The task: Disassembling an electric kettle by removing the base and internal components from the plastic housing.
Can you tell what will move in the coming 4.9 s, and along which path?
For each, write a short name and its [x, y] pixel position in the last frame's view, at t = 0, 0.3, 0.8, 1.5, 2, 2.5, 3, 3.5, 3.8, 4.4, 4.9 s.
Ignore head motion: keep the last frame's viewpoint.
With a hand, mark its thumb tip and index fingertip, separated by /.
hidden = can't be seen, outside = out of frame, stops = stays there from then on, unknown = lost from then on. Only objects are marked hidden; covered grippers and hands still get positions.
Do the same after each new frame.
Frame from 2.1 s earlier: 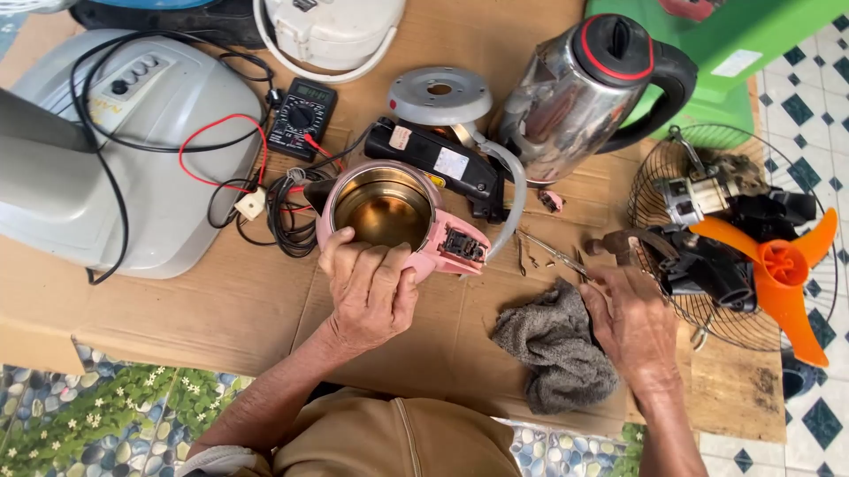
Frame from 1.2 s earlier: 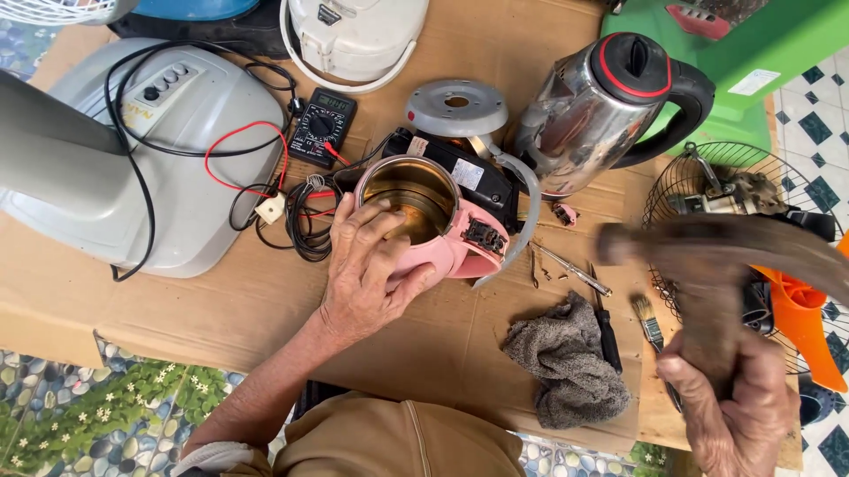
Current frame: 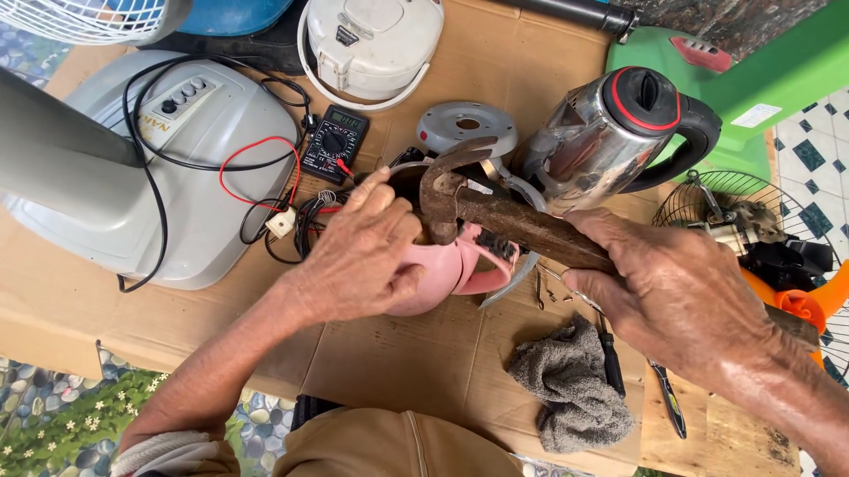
claw hammer with wooden handle: [544, 235] [588, 221] [669, 329] [633, 269] [589, 227] [561, 230] [634, 230] [673, 337] [658, 352] [642, 357] [637, 351]
left hand: [419, 263]/[403, 244] [437, 257]/[404, 238] [435, 255]/[408, 244] [431, 266]/[421, 251] [435, 264]/[415, 248] [435, 265]/[422, 252] [430, 259]/[412, 254] [428, 256]/[411, 250] [427, 257]/[415, 249] stops
right hand: [575, 280]/[569, 218] [610, 286]/[622, 237] [655, 355]/[660, 344] [632, 315]/[669, 275] [599, 274]/[614, 205] [577, 267]/[567, 209] [646, 283]/[668, 227] [665, 361]/[659, 345] [644, 368]/[647, 364] [629, 363]/[626, 362] [624, 348]/[646, 329]

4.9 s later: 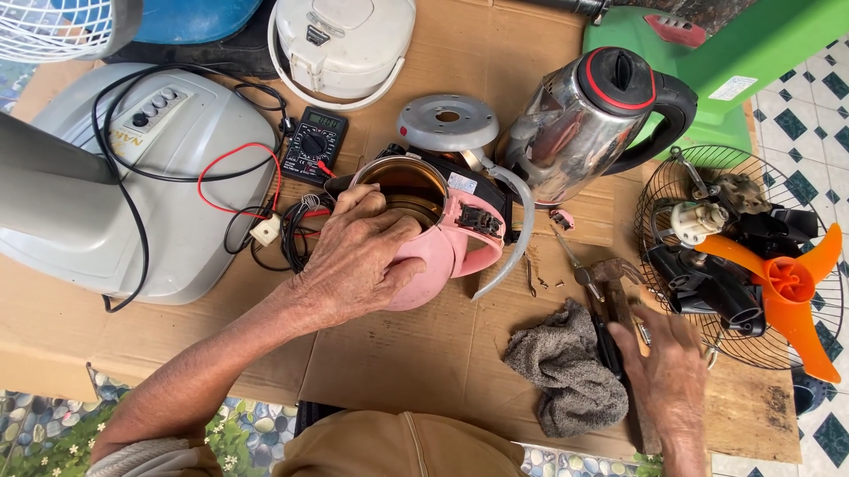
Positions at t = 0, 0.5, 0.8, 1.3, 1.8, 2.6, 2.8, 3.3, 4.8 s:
pink electric kettle: [419, 236] [410, 232] [408, 233] [408, 233] [401, 246] [396, 250] [401, 250] [406, 249] [404, 241]
claw hammer with wooden handle: [625, 331] [575, 322] stops
left hand: [404, 257]/[398, 244] [416, 259]/[411, 223] [409, 262]/[396, 218] [413, 253]/[401, 219] [373, 243]/[386, 236] [391, 262]/[364, 267] [393, 273]/[355, 281] [394, 275]/[358, 278] [390, 229]/[379, 243]
right hand: [615, 329]/[636, 308] [467, 239]/[481, 196] [467, 238]/[486, 195] [467, 237]/[483, 193] [443, 247]/[458, 188] [428, 269]/[442, 211] [436, 268]/[452, 226] [438, 269]/[467, 234] [413, 235]/[444, 197]

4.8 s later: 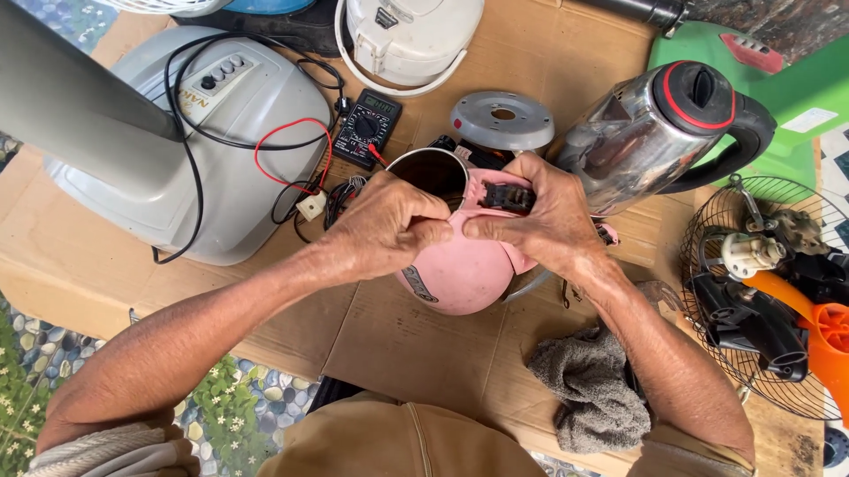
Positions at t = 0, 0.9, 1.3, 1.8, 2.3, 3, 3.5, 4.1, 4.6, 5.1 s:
pink electric kettle: [455, 235] [477, 238] [478, 240] [473, 238] [471, 235] [473, 234] [471, 228] [460, 226] [460, 225] [459, 238]
left hand: [444, 220]/[432, 233] [481, 248]/[467, 269] [479, 254]/[457, 271] [462, 255]/[462, 261] [466, 247]/[468, 252] [473, 257]/[480, 239] [482, 257]/[481, 212] [453, 232]/[441, 199] [448, 227]/[434, 192] [450, 238]/[434, 199]
right hand: [463, 229]/[499, 196] [483, 262]/[517, 230] [482, 267]/[515, 239] [492, 254]/[527, 226] [484, 259]/[527, 224] [487, 253]/[527, 224] [478, 244]/[512, 220] [495, 197]/[480, 183] [482, 207]/[470, 156] [461, 220]/[453, 192]

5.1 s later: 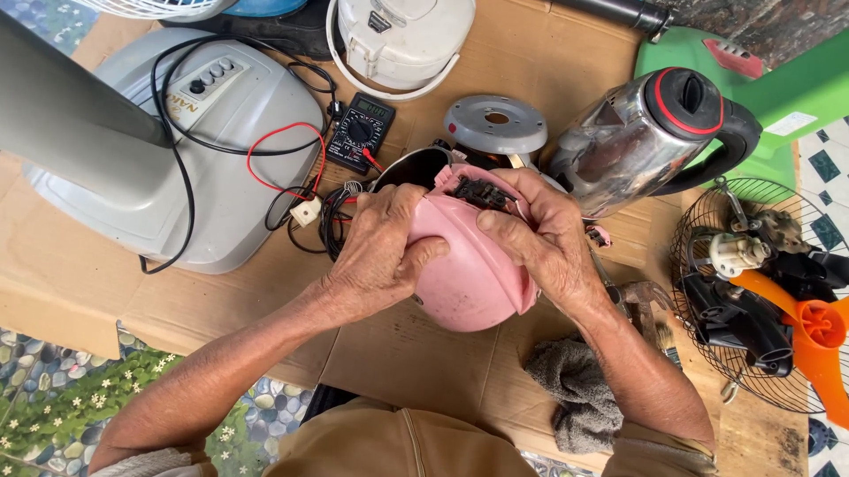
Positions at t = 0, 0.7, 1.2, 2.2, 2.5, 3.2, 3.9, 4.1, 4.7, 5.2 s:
pink electric kettle: [458, 242] [456, 259] [451, 250] [438, 259] [440, 265] [453, 284] [461, 300] [452, 302] [455, 243] [438, 247]
left hand: [447, 242]/[431, 203] [423, 222]/[415, 216] [420, 215]/[411, 211] [408, 219]/[396, 208] [400, 234]/[395, 212] [402, 257]/[407, 232] [402, 264]/[412, 240] [391, 264]/[408, 235] [411, 188]/[427, 152] [401, 185]/[415, 173]
right hand: [461, 225]/[452, 197] [428, 176]/[438, 179] [422, 168]/[430, 176] [464, 347]/[508, 232] [456, 350]/[519, 239] [513, 281]/[527, 268] [496, 337]/[500, 237] [479, 334]/[497, 238] [482, 256]/[504, 207] [439, 280]/[510, 201]

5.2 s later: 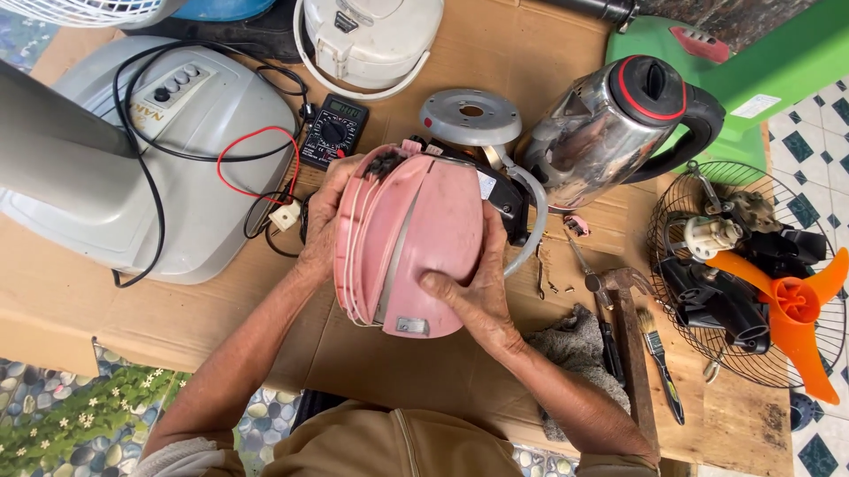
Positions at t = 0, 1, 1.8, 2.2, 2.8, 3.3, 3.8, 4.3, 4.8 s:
pink electric kettle: [410, 244] [433, 204] [441, 207] [447, 208] [462, 202] [475, 202] [475, 202] [468, 200] [467, 201]
left hand: [367, 184]/[382, 171] [318, 218]/[383, 155] [433, 256]/[394, 176] [434, 261]/[395, 179] [461, 282]/[413, 177] [431, 288]/[429, 193] [446, 234]/[424, 164] [444, 223]/[424, 137] [452, 216]/[428, 124]
right hand: [413, 276]/[481, 194] [421, 275]/[519, 190] [424, 275]/[517, 203] [432, 275]/[523, 201] [462, 243]/[535, 180] [498, 237]/[539, 173] [518, 228]/[542, 172] [491, 225]/[529, 159] [478, 230]/[533, 160]

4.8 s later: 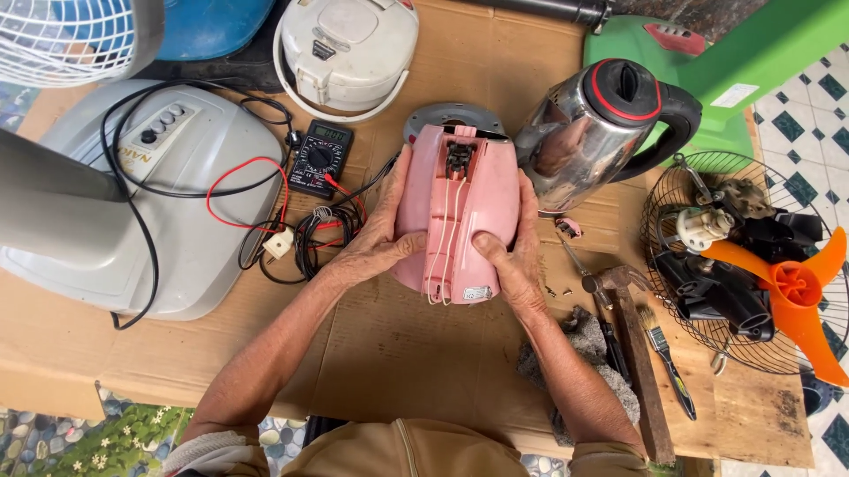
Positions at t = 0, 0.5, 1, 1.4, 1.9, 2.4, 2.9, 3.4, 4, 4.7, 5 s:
pink electric kettle: [456, 215] [461, 201] [425, 157] [402, 116] [402, 106] [392, 124] [407, 222] [415, 252] [433, 260] [437, 269] [445, 267]
left hand: [443, 230]/[413, 142] [451, 207]/[414, 131] [383, 170]/[355, 103] [354, 100]/[333, 74] [361, 82]/[335, 66] [336, 126]/[313, 86] [332, 217]/[351, 156] [350, 248]/[359, 201] [395, 323]/[395, 184] [407, 327]/[415, 222] [412, 312]/[437, 265]
right hand: [469, 242]/[520, 169] [485, 206]/[517, 154] [463, 151]/[492, 108] [425, 72]/[435, 76] [422, 69]/[439, 69] [434, 99]/[444, 66] [443, 285]/[480, 193] [437, 306]/[478, 221] [456, 314]/[480, 190] stops

